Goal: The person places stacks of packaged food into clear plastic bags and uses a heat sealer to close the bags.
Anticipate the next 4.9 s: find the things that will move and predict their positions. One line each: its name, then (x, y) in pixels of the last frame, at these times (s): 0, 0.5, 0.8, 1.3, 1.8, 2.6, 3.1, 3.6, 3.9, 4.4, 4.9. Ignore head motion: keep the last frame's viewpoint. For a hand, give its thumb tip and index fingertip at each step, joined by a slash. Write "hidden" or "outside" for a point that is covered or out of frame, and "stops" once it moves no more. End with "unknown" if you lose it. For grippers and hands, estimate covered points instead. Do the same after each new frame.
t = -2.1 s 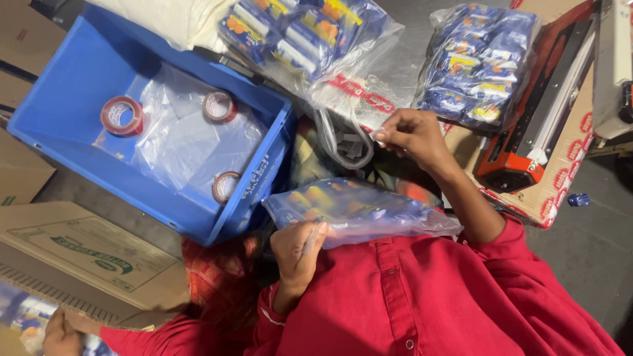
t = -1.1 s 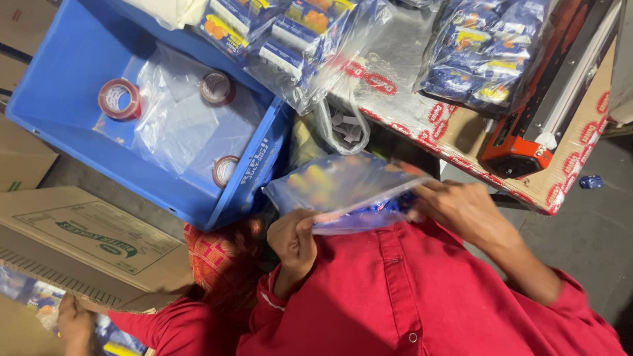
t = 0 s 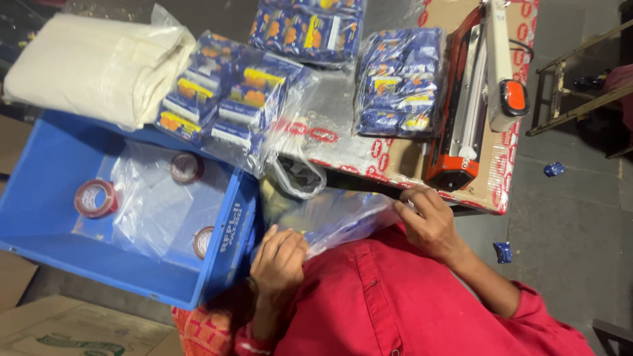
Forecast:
clear bag of blue biscuit packs: (336, 220) (362, 210) (326, 222) (344, 170) (432, 77) (429, 57) (421, 64) (400, 69) (412, 62) stops
orange heat sealer with white lever: (475, 94) (475, 94) (475, 94) (475, 94) (475, 94) (497, 75) (500, 78) (494, 86) stops
left hand: (301, 243)/(303, 243) (306, 229)/(317, 221) (261, 205)/(256, 191) (292, 195)/(290, 173) (394, 50)/(385, 42) (533, 164)/(514, 143) (521, 150)/(509, 148) (468, 110)/(491, 38) (426, 135)/(454, 85) (442, 127)/(453, 61) (427, 108)/(448, 82)
right hand: (400, 213)/(398, 204) (347, 249)/(348, 207) (360, 229)/(342, 209) (432, 141)/(418, 136) (530, 67)/(530, 63) (510, 68)/(522, 54) (513, 78)/(525, 66) (500, 83)/(508, 72) (505, 83)/(508, 72) (504, 75)/(505, 70) (496, 73)/(500, 67)

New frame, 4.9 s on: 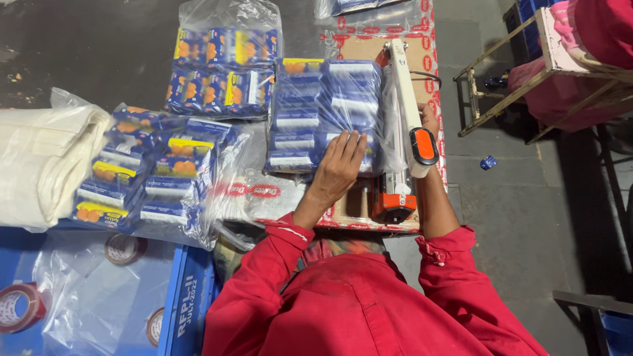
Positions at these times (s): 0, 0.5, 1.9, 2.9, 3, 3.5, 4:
clear bag of blue biscuit packs: (326, 115) (331, 118) (334, 115) (320, 121) (317, 119) (133, 183) (88, 296)
left hand: (350, 157)/(362, 133) (381, 152)/(379, 136) (433, 188)/(421, 194) (357, 155)/(345, 125) (343, 148)/(324, 115) (39, 266)/outside (66, 311)/(50, 317)
right hand: (405, 113)/(407, 106) (432, 104)/(422, 111) (436, 135)/(436, 138) (410, 138)/(416, 133) (420, 133)/(418, 127) (423, 132)/(426, 127) (421, 173)/(421, 168)

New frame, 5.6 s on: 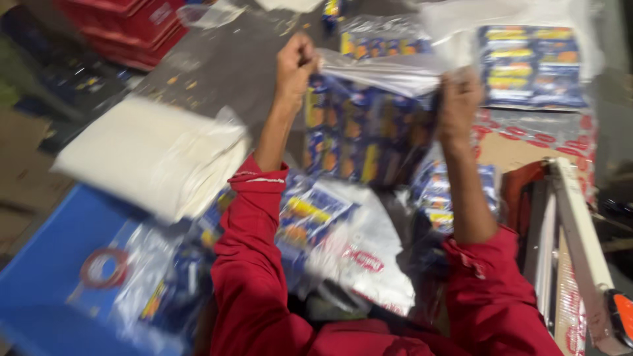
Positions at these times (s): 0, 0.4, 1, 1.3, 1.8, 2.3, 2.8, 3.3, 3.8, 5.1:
clear bag of blue biscuit packs: (368, 124) (376, 231) outside outside outside (383, 339) (429, 291) (484, 205) (471, 205) (471, 209)
orange heat sealer with white lever: (559, 257) (559, 257) (559, 257) (559, 257) (559, 257) (559, 257) (559, 257) (559, 257) (556, 249) (546, 241)
left hand: (319, 66)/(311, 60) (327, 219)/(333, 205) outside/(322, 342) outside/(339, 355) outside (340, 347)/(305, 296) (377, 272)/(382, 259) (499, 202)/(474, 166) outside/(584, 349) (477, 254)/(485, 225)
right hand: (449, 81)/(462, 78) (368, 192)/(371, 167) outside outside outside (430, 350)/outside (528, 279)/(511, 270) (580, 218)/(587, 207) (585, 227)/(590, 213) (577, 229)/(581, 220)

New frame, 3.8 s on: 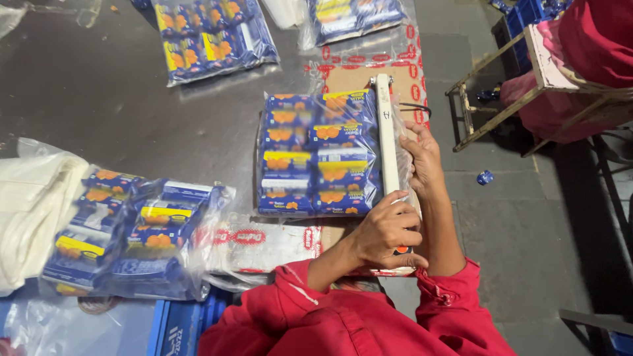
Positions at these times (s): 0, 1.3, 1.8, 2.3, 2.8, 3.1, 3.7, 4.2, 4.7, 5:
clear bag of blue biscuit packs: (318, 153) (305, 161) (32, 240) outside outside outside outside outside hidden hidden
clear bag of blue biscuit packs: (214, 38) (214, 38) (214, 38) (214, 38) (214, 38) (214, 38) (214, 38) (214, 38) (213, 100) (220, 106)
partly filled clear bag of biscuit packs: (133, 235) (133, 235) (133, 235) (133, 235) (132, 221) (138, 213) (137, 183) (137, 193) (153, 189) (153, 189)
left hand: (425, 268)/(409, 244) (326, 199)/(317, 172) outside (99, 312)/(82, 316) (194, 245)/(166, 225) (195, 223)/(176, 196) (177, 206)/(175, 178) (166, 223)/(165, 193) (159, 87)/(137, 68) (159, 79)/(156, 85)
right hand: (404, 136)/(406, 122) (404, 138)/(406, 129) (422, 135)/(421, 128) (420, 200)/(427, 196) (289, 241)/(283, 240) (283, 244)/(278, 242) (275, 261)/(259, 251) (215, 199)/(214, 176) (230, 47)/(242, 55) (231, 40)/(239, 43)

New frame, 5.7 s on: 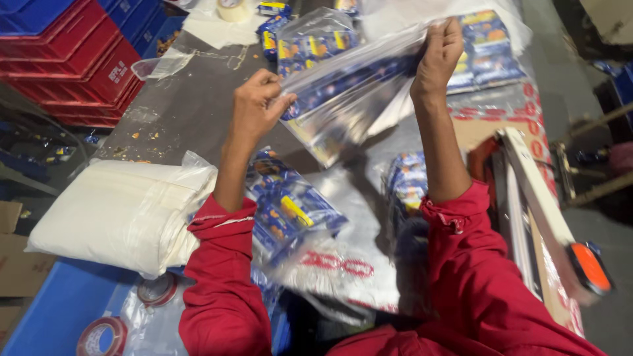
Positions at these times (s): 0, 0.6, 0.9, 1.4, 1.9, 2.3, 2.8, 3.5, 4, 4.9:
clear bag of blue biscuit packs: (356, 94) hidden hidden outside (461, 216) (445, 206) (423, 211) (435, 215) (340, 219) outside
orange heat sealer with white lever: (524, 213) (524, 213) (524, 213) (524, 213) (524, 213) (510, 218) (499, 222) (506, 221) stops
left hand: (296, 96)/(281, 96) outside outside (351, 325)/(341, 290) (419, 195)/(409, 180) outside/(577, 321) (581, 354)/(541, 319) (446, 257)/(471, 232) (330, 221)/(298, 211) (397, 283)/(398, 260)
right hand: (436, 20)/(433, 34) outside/(526, 343) outside (500, 297)/(486, 290) (535, 193)/(553, 176) (526, 197)/(540, 180) (531, 199)/(539, 192) (520, 198)/(538, 188) (519, 196)/(531, 186) outside

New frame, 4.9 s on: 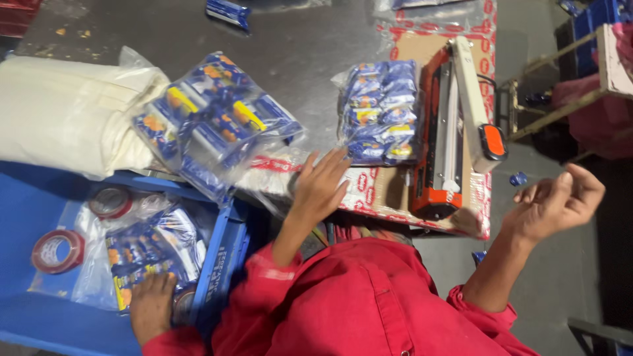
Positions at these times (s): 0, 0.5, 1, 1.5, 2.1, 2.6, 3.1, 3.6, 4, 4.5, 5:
clear bag of small blue snack packets: (381, 112) (389, 85) (388, 74) (388, 77) (382, 110) stops
partly filled clear bag of biscuit packs: (213, 124) (213, 124) (213, 124) (213, 124) (213, 124) (205, 133) (210, 131) (194, 118) (174, 128) (202, 108) (202, 118)
single blue biscuit pack: (228, 13) (228, 13) (228, 13) (228, 13) (228, 13) (228, 13) (228, 13) (228, 13) (162, 62) (221, 34) (265, 162)
small white paper slip: hidden hidden hidden hidden (350, 167) (340, 145) (337, 155) hidden hidden hidden hidden
left hand: (346, 182)/(346, 159) (377, 114)/(378, 92) (370, 94)/(375, 71) (373, 100)/(375, 76) (303, 183)/(299, 173) (246, 183)/(239, 179) (251, 175)/(241, 173) (227, 166)/(217, 159) (210, 175)/(188, 165) (213, 154)/(207, 153) (216, 160)/(212, 155)
right hand: (568, 175)/(572, 172) (399, 196)/(396, 181) (375, 133)/(375, 121) (362, 139)/(361, 133) (359, 159)/(357, 153) (350, 146)/(345, 130) (344, 164)/(341, 144) (255, 106)/(237, 105) (161, 69)/(154, 47) (211, 55)/(213, 45) (252, 172)/(256, 161)

